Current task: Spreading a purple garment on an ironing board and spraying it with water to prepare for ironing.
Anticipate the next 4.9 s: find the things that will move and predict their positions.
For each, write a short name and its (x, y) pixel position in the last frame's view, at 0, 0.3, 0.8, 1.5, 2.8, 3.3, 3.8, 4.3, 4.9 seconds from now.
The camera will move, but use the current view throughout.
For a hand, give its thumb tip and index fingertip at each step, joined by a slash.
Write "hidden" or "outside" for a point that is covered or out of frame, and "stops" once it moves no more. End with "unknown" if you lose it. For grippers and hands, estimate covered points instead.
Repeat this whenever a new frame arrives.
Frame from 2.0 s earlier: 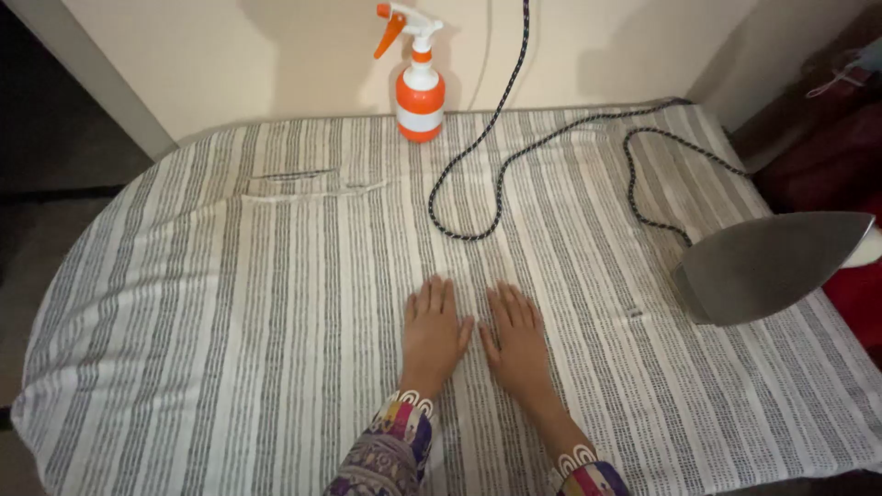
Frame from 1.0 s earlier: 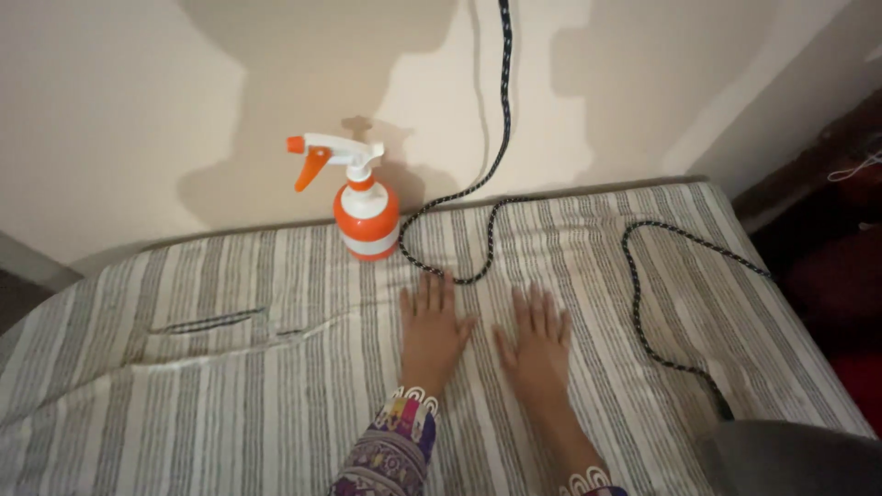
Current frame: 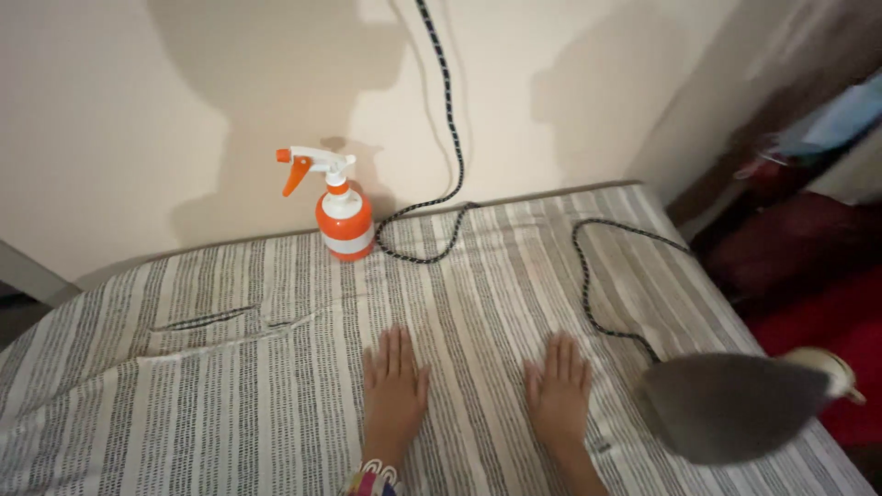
left hand: (426, 365)/(400, 331) (403, 429)/(399, 404) outside outside unknown
right hand: (530, 365)/(558, 337) (542, 440)/(550, 423) outside outside unknown

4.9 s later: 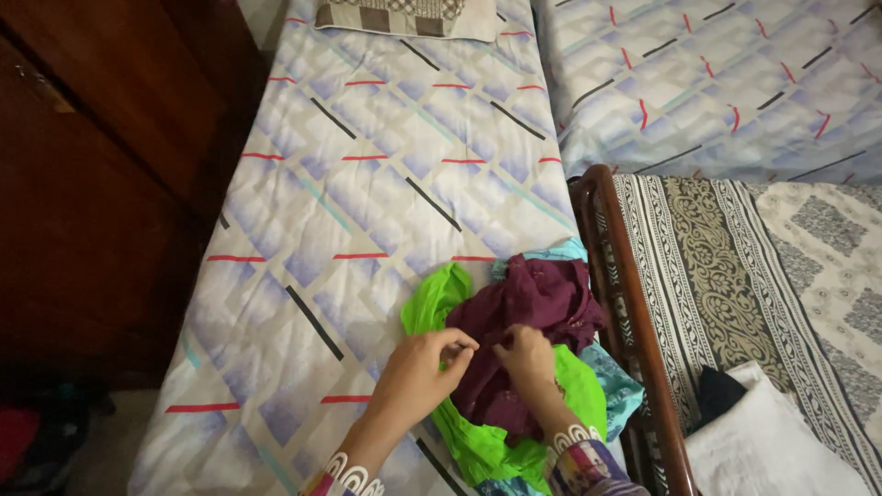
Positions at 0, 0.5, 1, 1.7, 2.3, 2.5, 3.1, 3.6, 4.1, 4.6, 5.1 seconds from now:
purple trousers with gold motifs: (526, 317) (552, 336) (554, 353) (569, 375) (536, 286) (507, 275) (489, 236) (415, 218) (412, 256) (309, 341) (137, 494)
purple garment with gold embroidery: outside outside outside outside outside outside outside outside outside outside (382, 446)
left hand: (469, 354)/(472, 348) (475, 346)/(479, 339) (486, 335)/(490, 332) (508, 353)/(521, 319) (465, 247)/(462, 223) (448, 229)/(454, 211) (479, 254)/(482, 217) (394, 268)/(386, 224) (378, 269)/(373, 251) (209, 408)/(186, 385) (83, 494)/(71, 478)
right hand: (497, 346)/(509, 335) (601, 316)/(575, 301) (582, 301)/(561, 297) (565, 348)/(555, 337) (586, 313)/(580, 292) (559, 301)/(550, 269) (494, 243)/(492, 208) (435, 241)/(426, 213) (511, 281)/(488, 260) (462, 345)/(452, 324) (408, 380)/(409, 363)

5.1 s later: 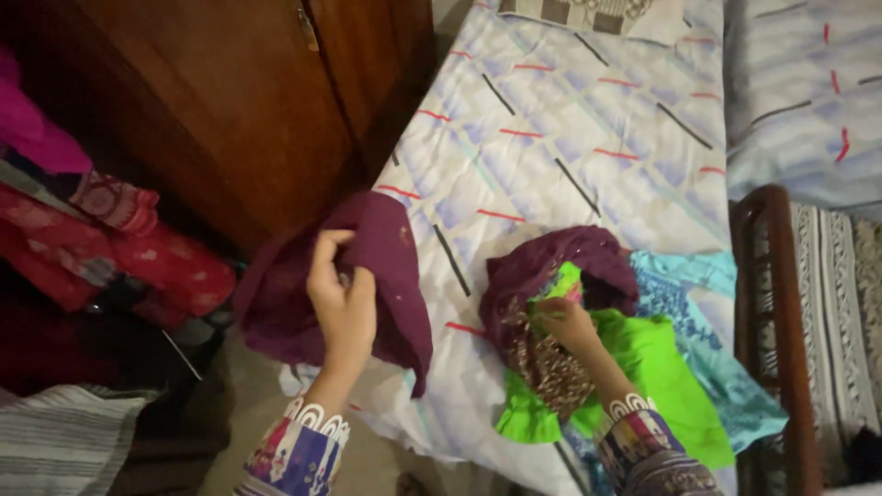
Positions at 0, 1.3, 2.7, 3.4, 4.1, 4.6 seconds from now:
purple trousers with gold motifs: (372, 282) (430, 263) (401, 240) (187, 371) outside outside
purple garment with gold embroidery: (551, 317) (521, 330) (587, 248) hidden hidden hidden
left hand: (364, 254)/(360, 241) (410, 222)/(412, 205) (364, 173)/(343, 170) (151, 400)/(155, 404) outside outside
right hand: (538, 318)/(541, 305) (516, 300)/(513, 296) (414, 186)/(414, 175) (143, 319)/(120, 321) outside outside

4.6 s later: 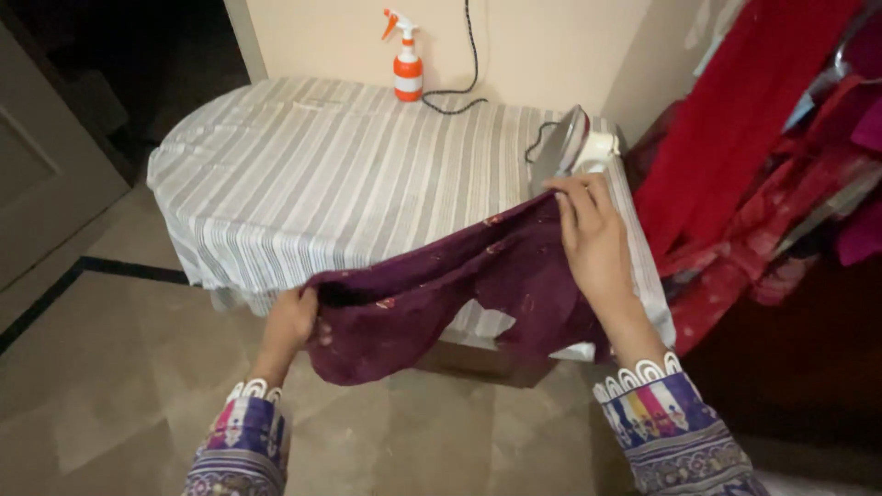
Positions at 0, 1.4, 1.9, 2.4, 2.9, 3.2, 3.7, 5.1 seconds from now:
purple trousers with gold motifs: (448, 282) (340, 104) (319, 56) (336, 78) (318, 57) (328, 72) (340, 95) (338, 80)
left hand: (312, 289)/(322, 296) (277, 62)/(271, 57) (246, 36)/(240, 26) outside/(287, 17) (287, 73)/(293, 55) (288, 110)/(274, 81) (308, 125)/(304, 124) (309, 94)/(308, 86)
right hand: (560, 196)/(553, 183) (413, 85)/(415, 78) (432, 49)/(442, 41) (440, 87)/(430, 106) (424, 55)/(433, 48) (424, 91)/(428, 79) (434, 100)/(430, 113) (407, 156)/(412, 139)

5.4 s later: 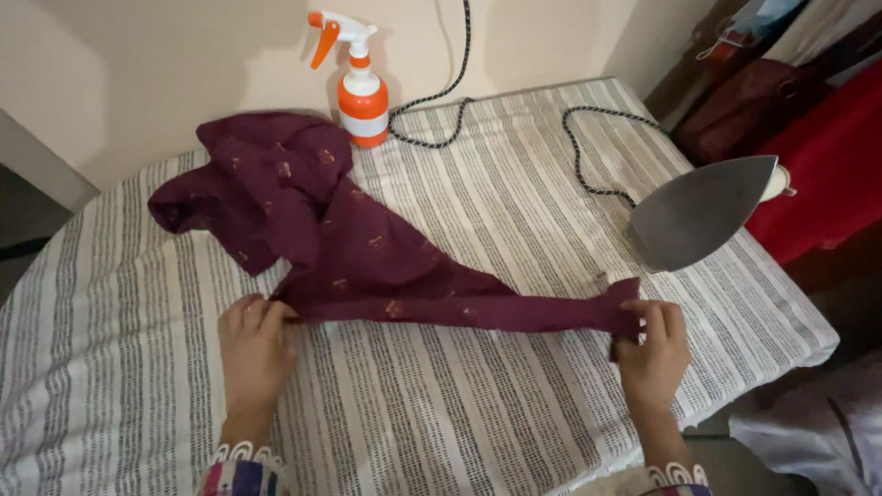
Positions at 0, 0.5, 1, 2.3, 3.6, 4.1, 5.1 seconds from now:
purple trousers with gold motifs: (351, 248) (362, 258) (376, 255) (350, 241) (321, 265) (352, 270) (303, 178)
left hand: (286, 329)/(285, 312) (308, 338)/(305, 323) (343, 329)/(345, 309) (267, 245)/(260, 235) (206, 275)/(220, 242) (194, 281)/(198, 233) (95, 131)/(115, 106)
right hand: (622, 335)/(623, 307) (625, 355)/(621, 330) (636, 356)/(649, 347) (663, 305)/(668, 283) (661, 238)/(662, 231) (649, 262)/(659, 250) (617, 162)/(624, 159)

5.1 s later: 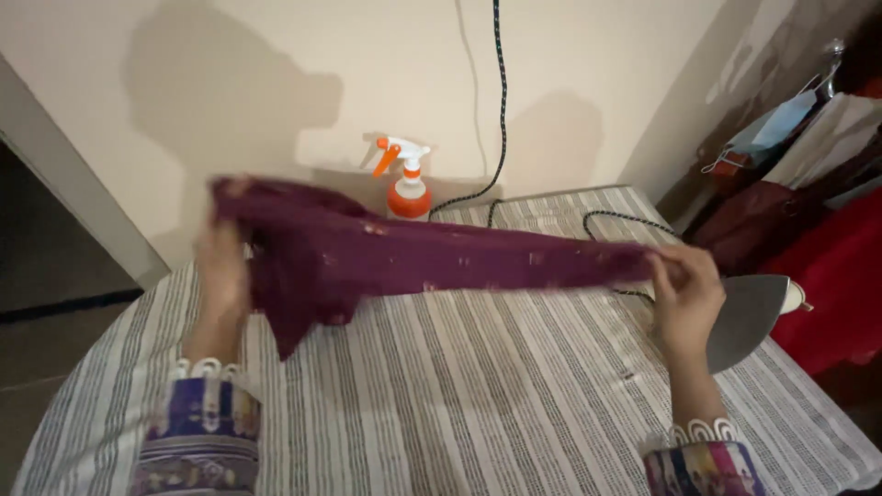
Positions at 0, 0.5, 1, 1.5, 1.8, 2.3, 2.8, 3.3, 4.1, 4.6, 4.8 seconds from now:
purple trousers with gold motifs: (379, 255) (379, 310) (372, 336) (374, 374) (373, 374) (361, 369) (347, 373) (305, 343) (249, 363) (237, 393) (229, 390)
left hand: (229, 209)/(243, 190) (283, 394)/(293, 341) (285, 444)/(299, 411) (290, 487)/(305, 458) (328, 475)/(315, 463) (293, 346)/(282, 344) (268, 304)/(226, 261) (211, 300)/(175, 297) (134, 365)/(38, 381) (4, 451)/outside (33, 490)/outside
right hand: (645, 260)/(652, 258) (604, 359)/(603, 350) (606, 383)/(602, 374) (646, 433)/(643, 426) (653, 429)/(645, 426) (540, 379)/(531, 369) (385, 299)/(391, 282) (320, 253)/(324, 241) (230, 283)/(215, 254) (250, 322)/(259, 290) (232, 303)/(229, 294)

